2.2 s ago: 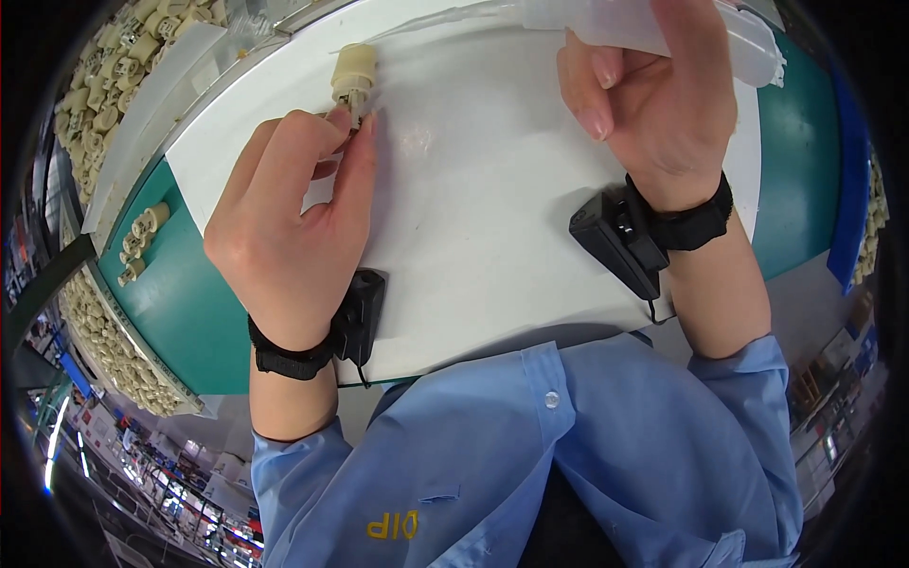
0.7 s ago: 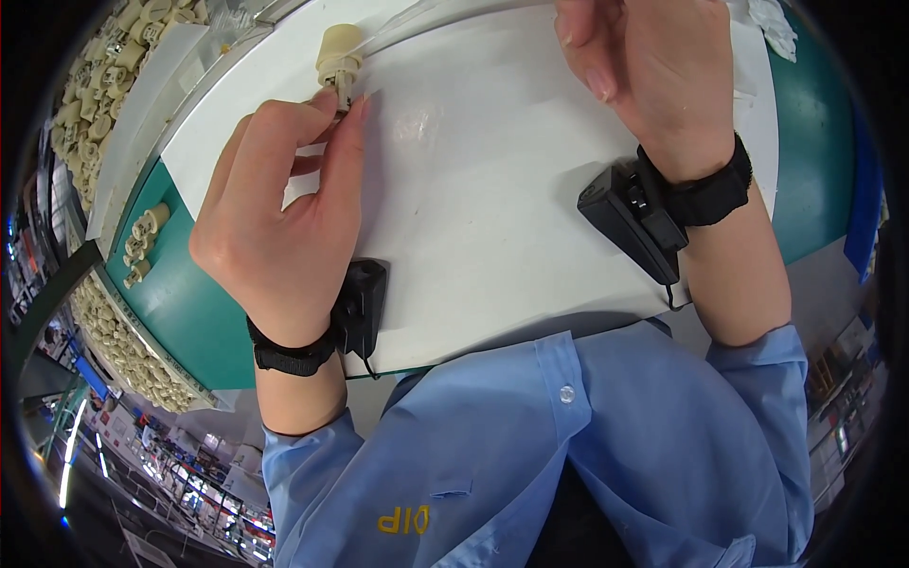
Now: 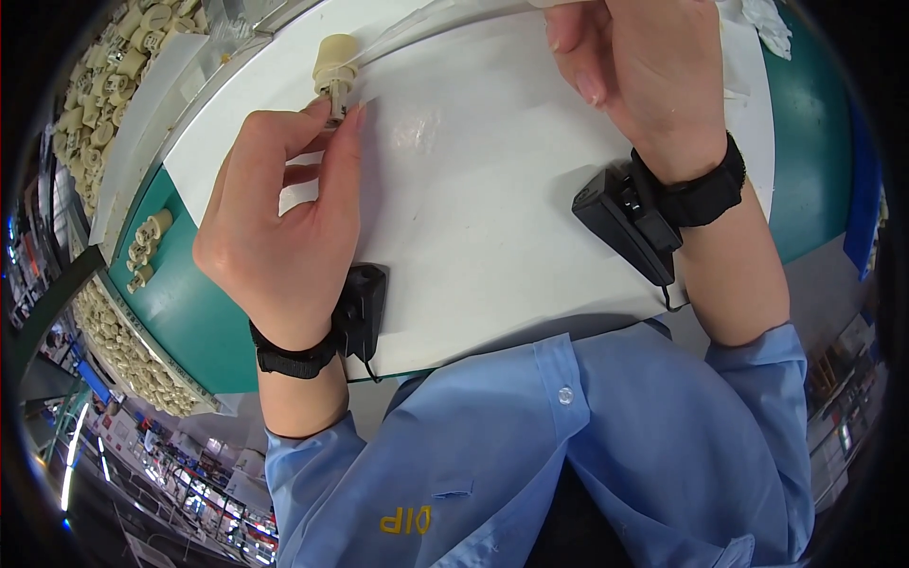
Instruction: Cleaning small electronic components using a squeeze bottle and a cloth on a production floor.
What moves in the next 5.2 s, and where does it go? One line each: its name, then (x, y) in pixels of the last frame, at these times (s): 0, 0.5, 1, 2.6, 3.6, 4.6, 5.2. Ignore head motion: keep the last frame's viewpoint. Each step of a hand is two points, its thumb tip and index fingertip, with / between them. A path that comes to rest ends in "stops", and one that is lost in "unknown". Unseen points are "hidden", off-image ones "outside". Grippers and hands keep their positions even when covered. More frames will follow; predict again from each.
translucent squeeze bottle with long nozzle: (547, 3) (544, 7) (453, 8) (434, 17) (438, 14) stops
beige cylindrical socket component: (335, 72) (331, 78) (323, 72) stops
left hand: (347, 110)/(321, 112) (349, 109)/(316, 91) (341, 108)/(321, 92) (330, 104)/(295, 109) (332, 107)/(300, 104) (330, 102)/(296, 104) (330, 107)/(297, 128)

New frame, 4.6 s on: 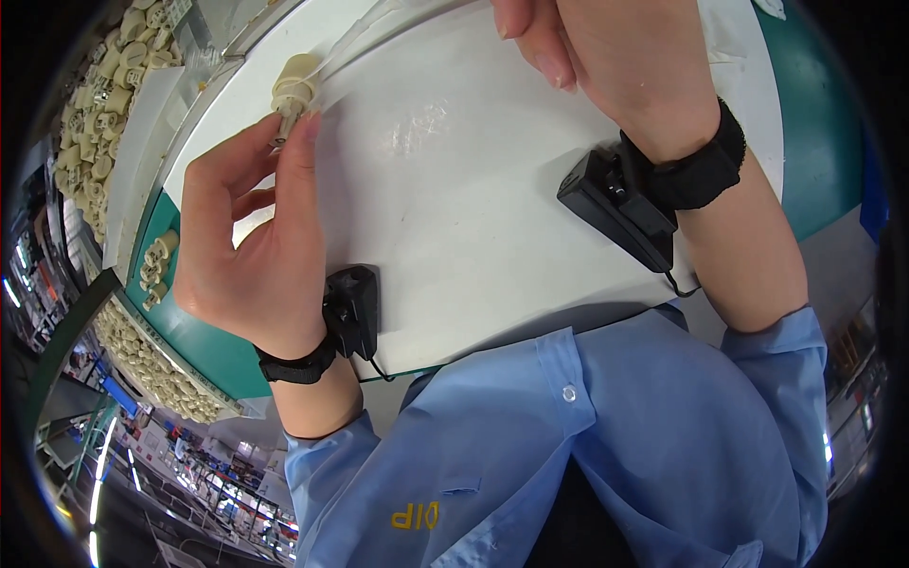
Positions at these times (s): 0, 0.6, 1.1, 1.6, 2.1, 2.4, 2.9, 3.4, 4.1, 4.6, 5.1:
translucent squeeze bottle with long nozzle: (376, 17) (376, 18) (377, 21) outside outside outside outside outside outside outside outside
beige cylindrical socket component: (294, 94) (292, 94) (287, 94) (280, 115) (309, 153) (307, 154) (311, 148) (313, 156) (320, 146) (319, 156) (303, 198)
left hand: (302, 118)/(268, 125) (304, 122)/(275, 147) (301, 119)/(271, 158) (260, 139)/(231, 143) (291, 178)/(271, 143) (215, 180)/(231, 148) (257, 143)/(319, 121) (267, 138)/(319, 126) (290, 127)/(328, 124) (301, 119)/(338, 122) (290, 168)/(325, 153)

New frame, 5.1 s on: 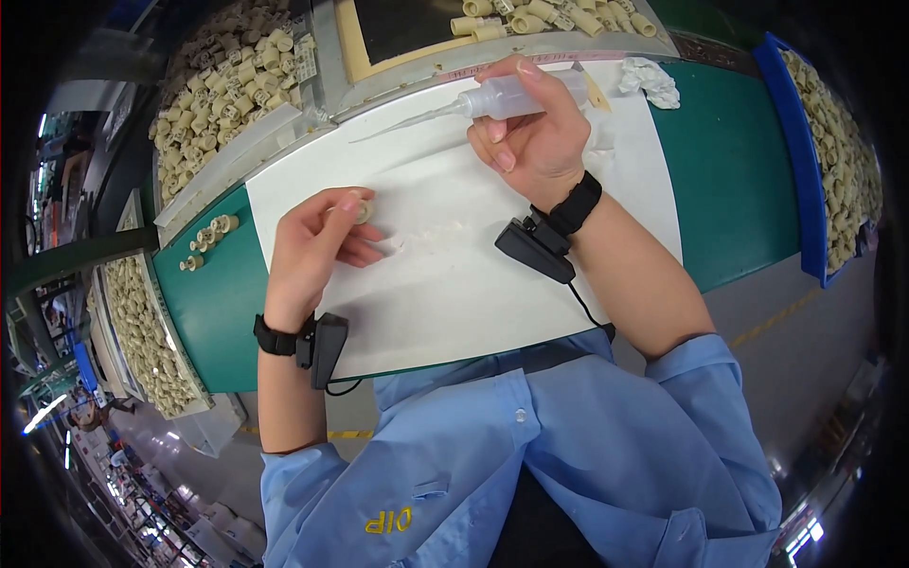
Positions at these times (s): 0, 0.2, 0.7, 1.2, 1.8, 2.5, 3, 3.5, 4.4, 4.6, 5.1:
translucent squeeze bottle with long nozzle: (523, 94) (526, 94) (518, 100) (520, 96) (545, 79) (555, 81) (519, 95) (505, 106) (493, 109) stops
beige cylindrical socket component: (359, 212) (316, 245) (196, 294) (189, 276) stops
beige cylindrical socket component: hidden hidden hidden hidden hidden (369, 86) (368, 159) stops
left hand: (352, 197)/(371, 201) (291, 233)/(324, 232) (180, 289)/(200, 278) (159, 281)/(175, 275) (392, 55)/(387, 47) (368, 104)/(370, 83) (370, 171)/(365, 150) (370, 183)/(353, 184) stops
right hand: (531, 64)/(480, 76) (537, 66)/(483, 75) (548, 77)/(489, 79) (545, 72)/(491, 78) (567, 59)/(526, 58) (577, 60)/(536, 57) (525, 65)/(482, 80) (490, 64)/(477, 98) (470, 66)/(474, 105) (467, 65)/(472, 104) (462, 66)/(467, 103)

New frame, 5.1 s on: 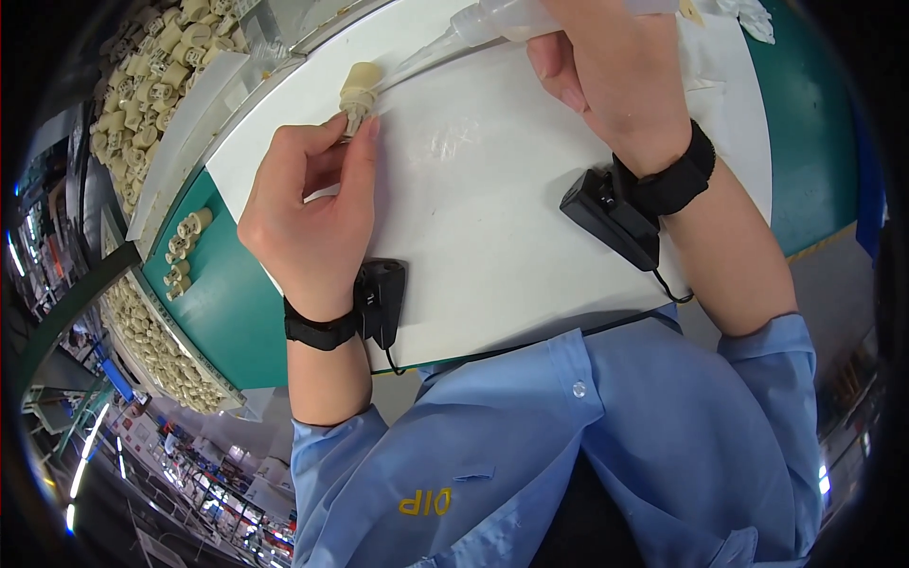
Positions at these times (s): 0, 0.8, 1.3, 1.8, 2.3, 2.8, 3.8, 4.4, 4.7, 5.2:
translucent squeeze bottle with long nozzle: (554, 11) (549, 15) (547, 18) (548, 19) (543, 20) (542, 22) (532, 28) (525, 29) (524, 30) (514, 31)
left hand: (367, 124)/(340, 133) (360, 120)/(329, 127) (369, 126)/(342, 132) (368, 124)/(339, 133) (368, 122)/(339, 132) (364, 122)/(334, 128) (361, 121)/(340, 102) (352, 120)/(330, 113) (352, 119)/(329, 115) (348, 119)/(324, 119)

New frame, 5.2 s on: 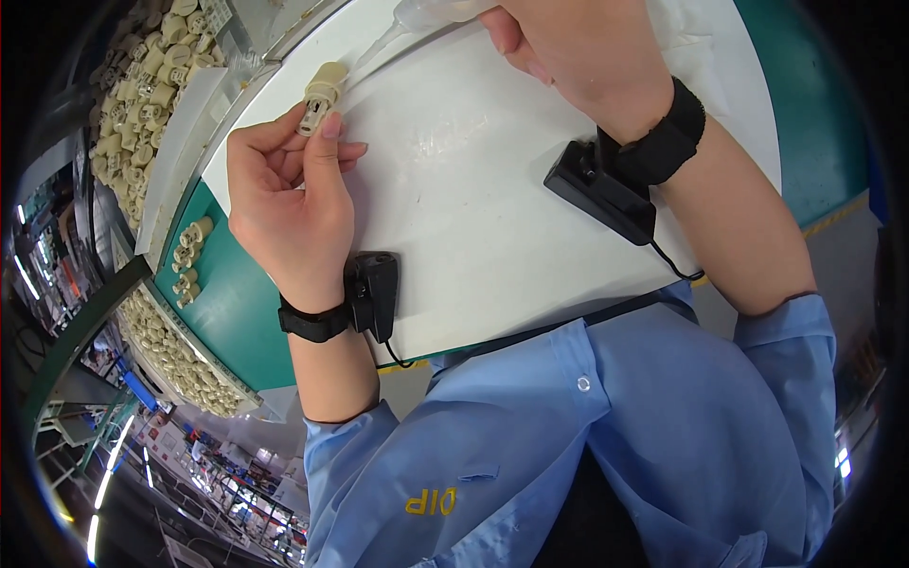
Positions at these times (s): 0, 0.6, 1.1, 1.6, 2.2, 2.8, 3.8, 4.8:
translucent squeeze bottle with long nozzle: (469, 6) (467, 8) (465, 8) (468, 7) (461, 9) (454, 14) (440, 18) (428, 23)

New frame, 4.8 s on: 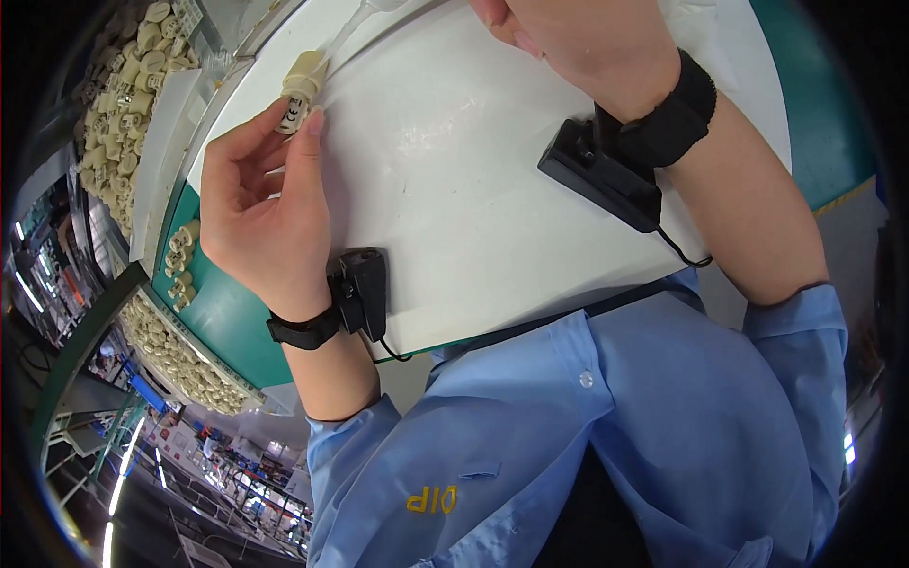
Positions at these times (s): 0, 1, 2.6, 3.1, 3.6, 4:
left hand: (311, 116)/(276, 112) (311, 116)/(276, 115) (305, 112)/(270, 116) (302, 112)/(268, 118) (301, 112)/(269, 117) (291, 120)/(258, 117)

